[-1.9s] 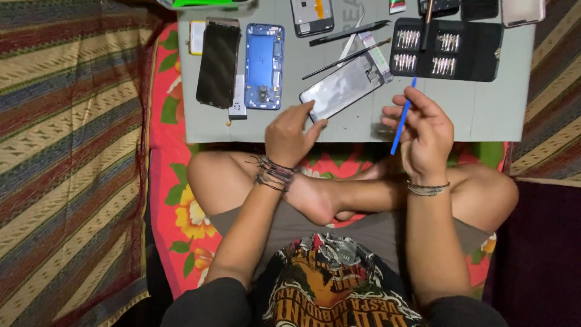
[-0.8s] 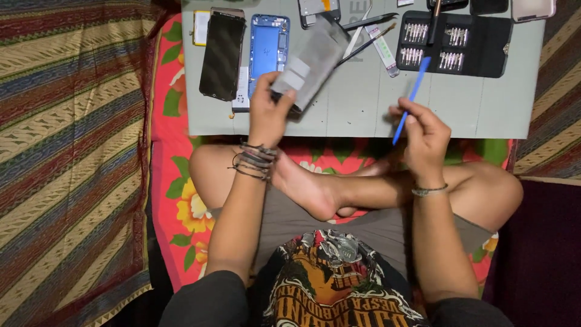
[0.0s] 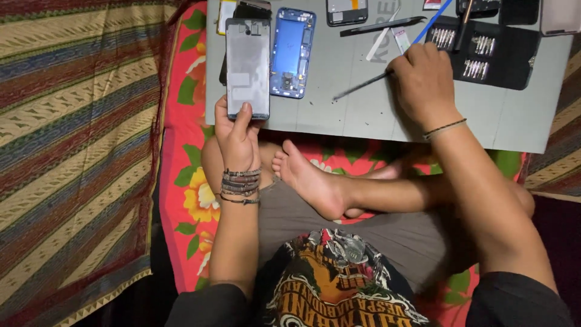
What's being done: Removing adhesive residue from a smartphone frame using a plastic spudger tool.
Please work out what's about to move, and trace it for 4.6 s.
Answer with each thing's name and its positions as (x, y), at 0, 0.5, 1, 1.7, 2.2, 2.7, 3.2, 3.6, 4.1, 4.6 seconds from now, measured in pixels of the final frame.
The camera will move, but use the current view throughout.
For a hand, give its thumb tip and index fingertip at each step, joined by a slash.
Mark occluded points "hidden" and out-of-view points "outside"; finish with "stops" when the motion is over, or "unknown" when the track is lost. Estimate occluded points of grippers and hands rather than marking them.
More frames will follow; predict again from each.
grey smartphone frame: (248, 69) (234, 83) (237, 83) (269, 79) (288, 80) (269, 76) (277, 74) (233, 78) (212, 87) (234, 77)
thin dark-handled brush: (370, 81) (335, 87) (316, 100) (377, 79) (400, 60) (408, 63) (377, 85) (329, 122) (349, 117) (374, 112)
left hand: (246, 107)/(235, 94) (234, 114)/(223, 107) (237, 113)/(224, 107) (269, 112)/(255, 103) (283, 114)/(269, 104) (268, 107)/(254, 100) (275, 108)/(260, 99) (235, 110)/(218, 102) (218, 115)/(204, 111) (235, 106)/(221, 102)
right hand: (395, 69)/(393, 67) (326, 87)/(328, 84) (326, 98)/(321, 97) (360, 91)/(354, 90) (374, 76)/(363, 76) (383, 69)/(369, 63) (356, 92)/(347, 85) (322, 131)/(318, 129) (307, 123)/(308, 121) (350, 112)/(343, 110)

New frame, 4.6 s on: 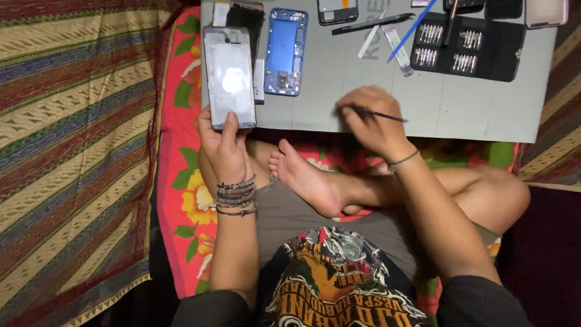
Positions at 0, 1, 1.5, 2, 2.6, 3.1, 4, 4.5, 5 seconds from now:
grey smartphone frame: (229, 78) (287, 87) (284, 90) (274, 90) (285, 89) (309, 88) (305, 83) (272, 76) (263, 77)
thin dark-handled brush: (372, 113) (430, 126) (393, 131) (458, 103) (452, 110) (443, 141) (471, 98) (397, 110) (387, 86)
left hand: (231, 108)/(216, 104) (283, 117)/(268, 106) (282, 119)/(267, 110) (273, 117)/(258, 111) (281, 118)/(268, 111) (301, 118)/(287, 107) (298, 112)/(286, 103) (268, 107)/(255, 99) (260, 108)/(248, 101)
right hand: (346, 111)/(339, 110) (406, 109)/(399, 104) (375, 124)/(369, 121) (438, 82)/(432, 81) (420, 92)/(411, 91) (405, 127)/(399, 126) (454, 85)/(448, 80) (371, 97)/(363, 95) (372, 68)/(364, 72)

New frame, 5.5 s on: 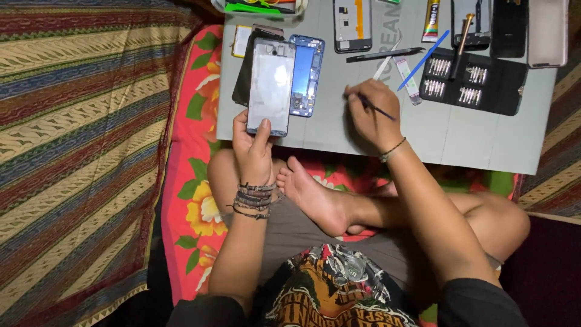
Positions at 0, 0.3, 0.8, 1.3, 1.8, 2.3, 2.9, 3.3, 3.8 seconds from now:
grey smartphone frame: (271, 87) (274, 86) (273, 84) (271, 88) (271, 89) (274, 92) (270, 95) (296, 89) (319, 93)
thin dark-handled brush: (370, 104) (378, 95) (374, 112) (380, 111) (383, 96) (388, 92) (364, 117) (412, 123) (413, 159)
left hand: (268, 117)/(256, 109) (270, 116)/(257, 109) (269, 114)/(256, 106) (266, 118)/(255, 109) (263, 119)/(253, 108) (261, 127)/(255, 111) (265, 125)/(254, 115) (288, 119)/(276, 109) (308, 122)/(296, 110)
right hand: (354, 96)/(347, 94) (359, 87)/(348, 80) (348, 114)/(342, 115) (354, 111)/(348, 112) (364, 92)/(356, 80) (371, 86)/(364, 76) (343, 130)/(342, 140) (380, 126)/(371, 128) (387, 148)/(382, 154)

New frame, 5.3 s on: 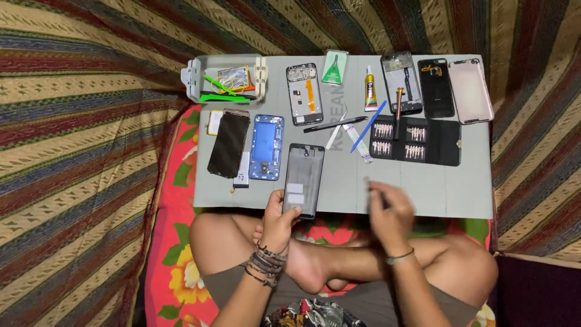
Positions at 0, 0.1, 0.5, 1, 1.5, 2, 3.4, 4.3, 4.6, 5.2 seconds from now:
grey smartphone frame: (303, 181) (305, 180) (306, 182) (287, 167) (272, 169) (259, 175) (270, 181) (253, 180) (258, 171) (266, 172)
thin dark-handled brush: (382, 197) (367, 223) (385, 233) (362, 204) (351, 190) (341, 180) (346, 226) (329, 229) (356, 200) (399, 179)
silver tweezers: (336, 132) (336, 132) (336, 132) (336, 132) (336, 132) (336, 132) hidden (312, 224) (310, 210) (302, 148)
left hand: (300, 210)/(291, 198) (298, 213)/(292, 193) (305, 208)/(300, 188) (288, 186)/(283, 173) (267, 191)/(265, 179) (255, 197)/(255, 186) (266, 202)/(267, 192) (250, 202)/(248, 191) (254, 193)/(253, 183) (262, 194)/(263, 184)
right hand: (374, 193)/(369, 192) (356, 217)/(350, 216) (355, 220)/(353, 219) (332, 200)/(328, 200) (334, 174)/(323, 175) (318, 173)/(314, 179) (331, 211)/(327, 198) (329, 234)/(333, 230) (355, 212)/(350, 212) (399, 161)/(367, 176)

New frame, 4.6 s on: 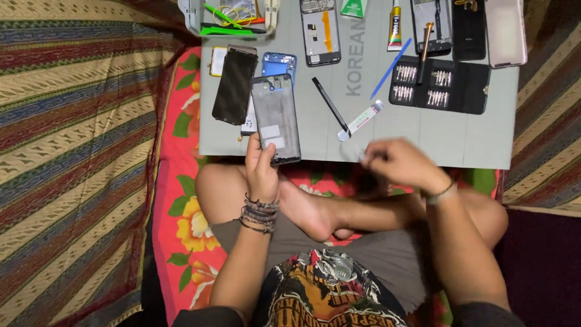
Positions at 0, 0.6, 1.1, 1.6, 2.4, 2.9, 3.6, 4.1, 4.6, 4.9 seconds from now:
grey smartphone frame: (276, 119) (285, 121) (283, 122) (312, 121) (324, 163) (304, 125) (304, 120) (315, 117) (292, 117) (295, 122)
thin dark-handled brush: (378, 156) (429, 134) (404, 157) (393, 149) (378, 186) (371, 155) (350, 142) (361, 148) (421, 151) (400, 140)
flat metal pry tool with label: (360, 120) (360, 120) (360, 120) (364, 111) (364, 153) (361, 120) (350, 131) (344, 112) stops
silver tweezers: (334, 160) (358, 55) stops
left hand: (271, 143)/(270, 132) (279, 145)/(280, 134) (277, 145)/(278, 135) (304, 141)/(306, 130) (313, 189)/(315, 171) (298, 146)/(295, 129) (295, 137)/(296, 131) (305, 136)/(306, 123) (283, 137)/(284, 127) (284, 141)/(285, 132)
right hand: (375, 169)/(369, 168) (434, 114)/(392, 131) (391, 149)/(384, 140) (383, 145)/(375, 135) (365, 180)/(370, 164) (363, 141)/(363, 129) (348, 149)/(343, 144) (355, 138)/(345, 126) (407, 137)/(395, 138) (385, 130)/(376, 132)

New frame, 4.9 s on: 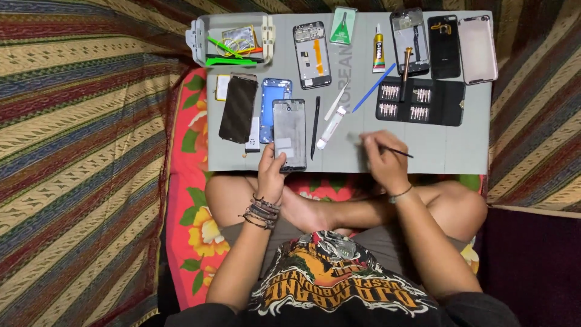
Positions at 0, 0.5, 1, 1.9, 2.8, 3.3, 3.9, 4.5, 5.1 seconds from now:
grey smartphone frame: (290, 134) (306, 137) (292, 134) (295, 131) (295, 132) (275, 118) (287, 124) (293, 121) (292, 113)
thin dark-handled brush: (383, 147) (371, 174) (383, 157) (392, 141) (365, 135) (373, 153) (382, 152) (383, 154) (375, 147)
left hand: (281, 153)/(282, 144) (297, 153)/(299, 143) (284, 153)/(284, 142) (290, 156)/(287, 140) (288, 154)/(287, 138) (271, 144)/(269, 129) (281, 148)/(280, 134) (285, 146)/(284, 131) (284, 142)/(283, 127)
right hand: (370, 139)/(362, 141) (354, 166)/(348, 163) (372, 149)/(367, 141) (370, 142)/(370, 156) (359, 147)/(362, 163) (361, 151)/(352, 144) (369, 148)/(361, 137) (366, 154)/(356, 136) (362, 154)/(353, 145)

